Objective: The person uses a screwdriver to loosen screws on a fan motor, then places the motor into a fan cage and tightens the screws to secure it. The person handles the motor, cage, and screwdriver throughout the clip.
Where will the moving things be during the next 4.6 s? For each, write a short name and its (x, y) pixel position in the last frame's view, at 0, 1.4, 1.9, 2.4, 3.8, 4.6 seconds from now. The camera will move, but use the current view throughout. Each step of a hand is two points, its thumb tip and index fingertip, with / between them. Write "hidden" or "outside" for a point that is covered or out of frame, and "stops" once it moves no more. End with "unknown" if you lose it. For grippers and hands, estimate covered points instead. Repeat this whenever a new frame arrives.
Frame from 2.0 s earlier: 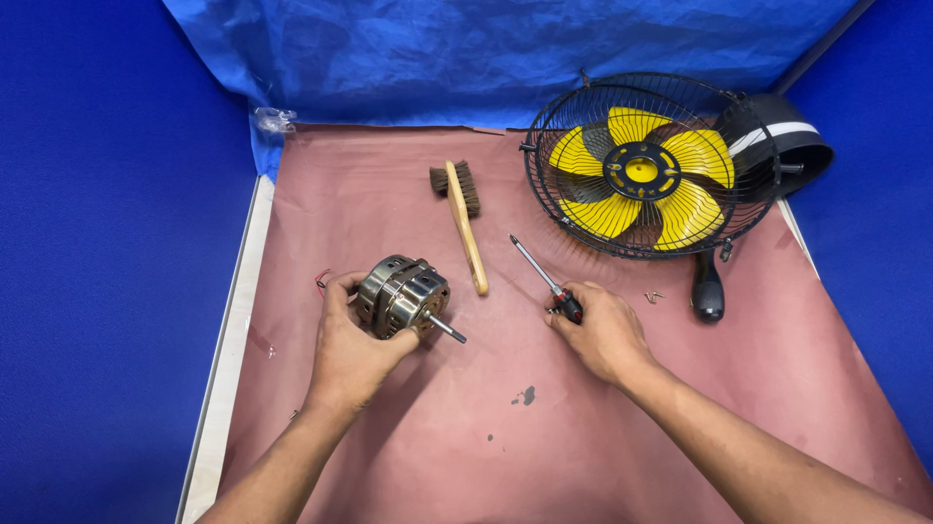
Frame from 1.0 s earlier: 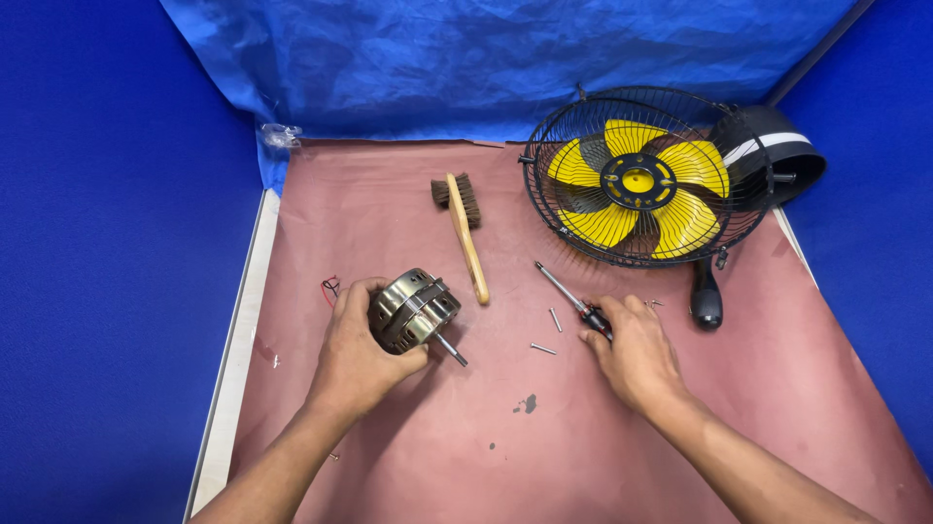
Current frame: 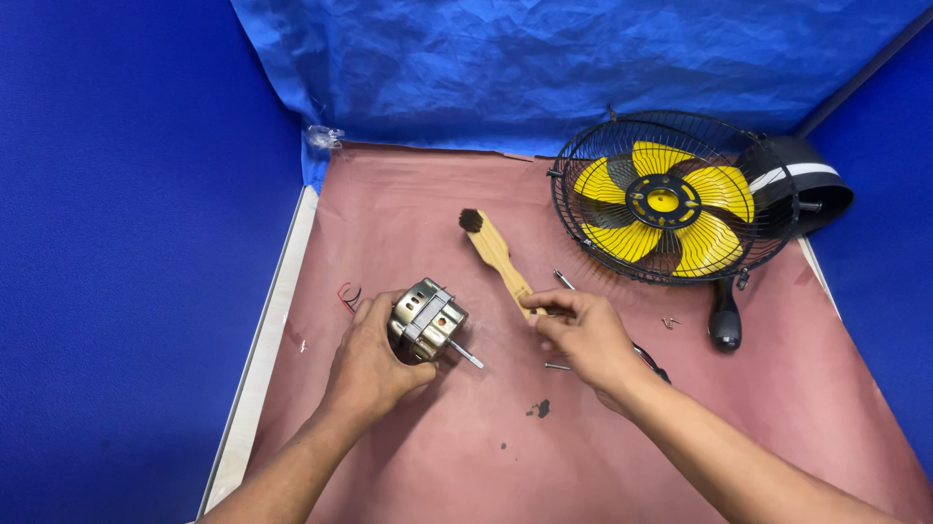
metal fan motor: (427, 320) (487, 331) (483, 312) (478, 310) (536, 325) (564, 361)
wooden brush: (499, 259) (405, 249) stops
left hand: (429, 372)/(407, 298) (475, 378)/(470, 305) (485, 353)/(461, 284) (487, 349)/(455, 287) (535, 372)/(511, 298) (491, 342)/(477, 276)
right hand: (535, 327)/(522, 308) (529, 300)/(515, 272) (606, 357)/(595, 327) (593, 363)/(590, 326) (514, 348)/(558, 313) (596, 360)/(578, 370)

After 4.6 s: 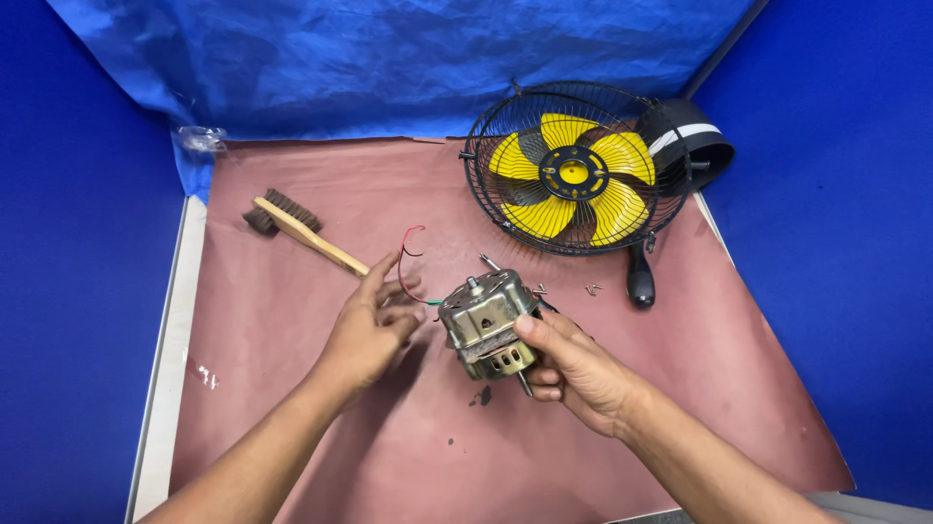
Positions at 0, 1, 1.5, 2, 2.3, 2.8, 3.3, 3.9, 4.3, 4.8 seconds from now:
metal fan motor: (491, 326) (482, 318) (463, 308) (442, 267) (425, 248) (435, 277) (452, 298) (449, 294) (442, 285) (435, 285)
black wire fan cage with mounting hub: (577, 169) (577, 169) (577, 169) (577, 169) (577, 169) (577, 169) (577, 169) (577, 169) (600, 169) (591, 170)
left hand: (419, 320)/(396, 256) (470, 325)/(452, 279) (478, 357)/(454, 278) (416, 262)/(443, 263) (394, 244)/(433, 250) (418, 271)/(426, 275) (444, 290)/(443, 290) (438, 285)/(433, 273) (422, 272)/(418, 256) (414, 274)/(414, 258)
right hand: (520, 320)/(505, 333) (487, 322)/(484, 318) (469, 316)/(478, 317) (506, 285)/(494, 255) (481, 295)/(474, 289) (548, 289)/(562, 305) (570, 296)/(572, 301) (620, 232)/(610, 252) (634, 236)/(602, 234) (645, 247)/(614, 242)

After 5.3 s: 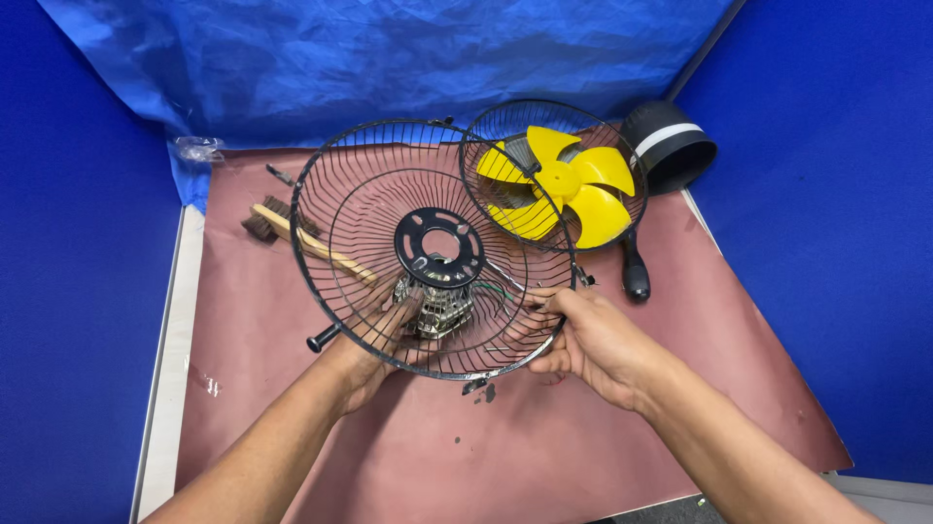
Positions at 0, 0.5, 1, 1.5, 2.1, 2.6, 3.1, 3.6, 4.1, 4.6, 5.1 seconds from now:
black wire fan cage with mounting hub: (436, 249) (435, 279) (425, 289) (429, 293) (430, 290) (428, 296) (428, 295) (426, 296) (425, 302) stops
left hand: (415, 293)/(422, 276) (405, 300)/(410, 285) (371, 307)/(388, 304) (264, 269)/(302, 276) (441, 326)/(429, 277) (443, 326)/(427, 282) (442, 321)/(427, 284) (440, 319)/(427, 284) (432, 305)/(424, 291) (430, 310)/(429, 292) (433, 316)/(430, 286)
right hand: (549, 300)/(518, 313) (545, 317)/(511, 325) (536, 322)/(504, 331) (538, 326)/(515, 324) (533, 323)/(514, 321) (568, 304)/(560, 313) (531, 307)/(525, 294) (536, 317)/(525, 311) (532, 315)/(519, 302) stops

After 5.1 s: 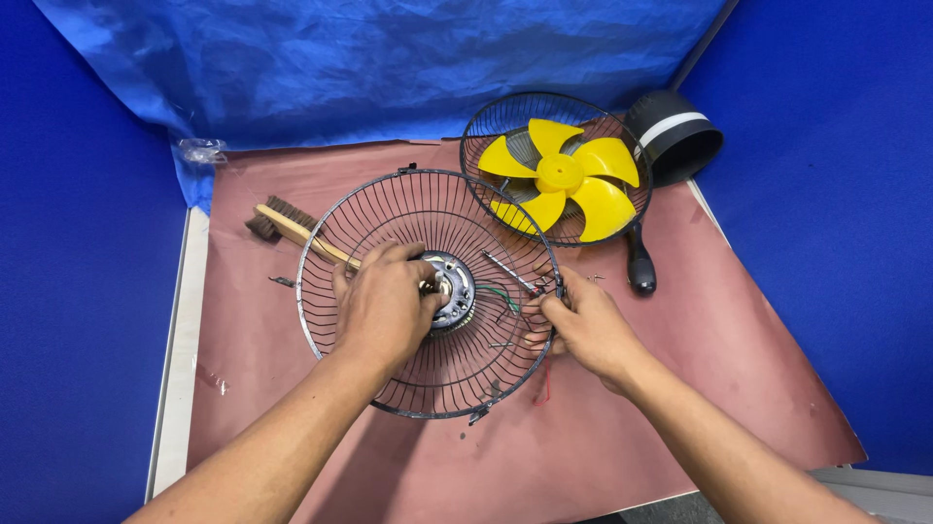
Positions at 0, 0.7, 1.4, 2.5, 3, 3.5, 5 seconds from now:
left hand: (442, 305)/(437, 275) (438, 308)/(433, 271) (436, 294)/(432, 275) (439, 314)/(404, 251) (434, 290)/(428, 274) (439, 314)/(429, 271) (448, 334)/(428, 261)
right hand: (544, 299)/(531, 287) (543, 321)/(531, 301) (533, 342)/(520, 345) (541, 321)/(521, 326) (540, 316)/(523, 324) (543, 305)/(524, 316) (589, 297)/(581, 291)

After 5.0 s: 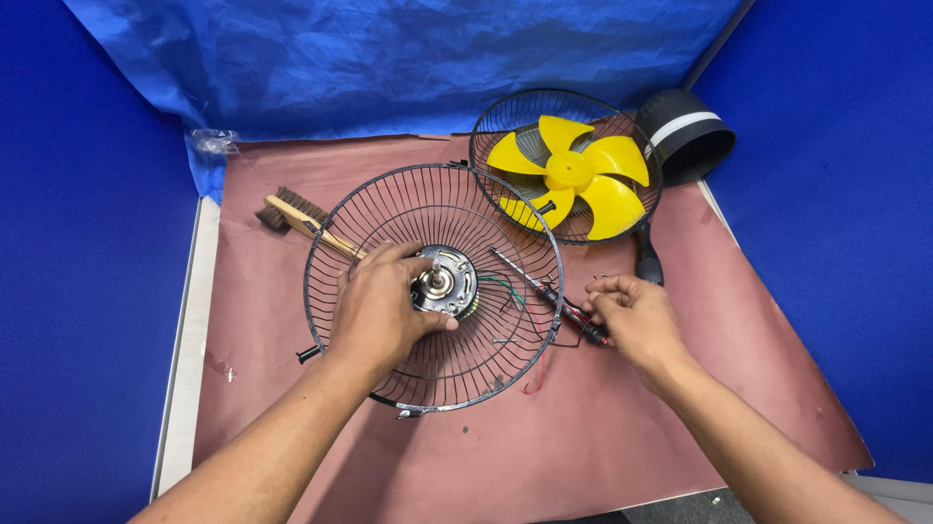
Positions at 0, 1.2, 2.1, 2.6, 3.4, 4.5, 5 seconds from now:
screwdriver with red and black handle: (554, 298) hidden (565, 264) (588, 280) (638, 277) (463, 221) (458, 229)
right hand: (594, 295)/(586, 290) (540, 277)/(539, 262) (549, 278)/(553, 265) (560, 293)/(561, 296) (599, 305)/(595, 308) (455, 246)/(455, 247) (446, 254)/(454, 244)

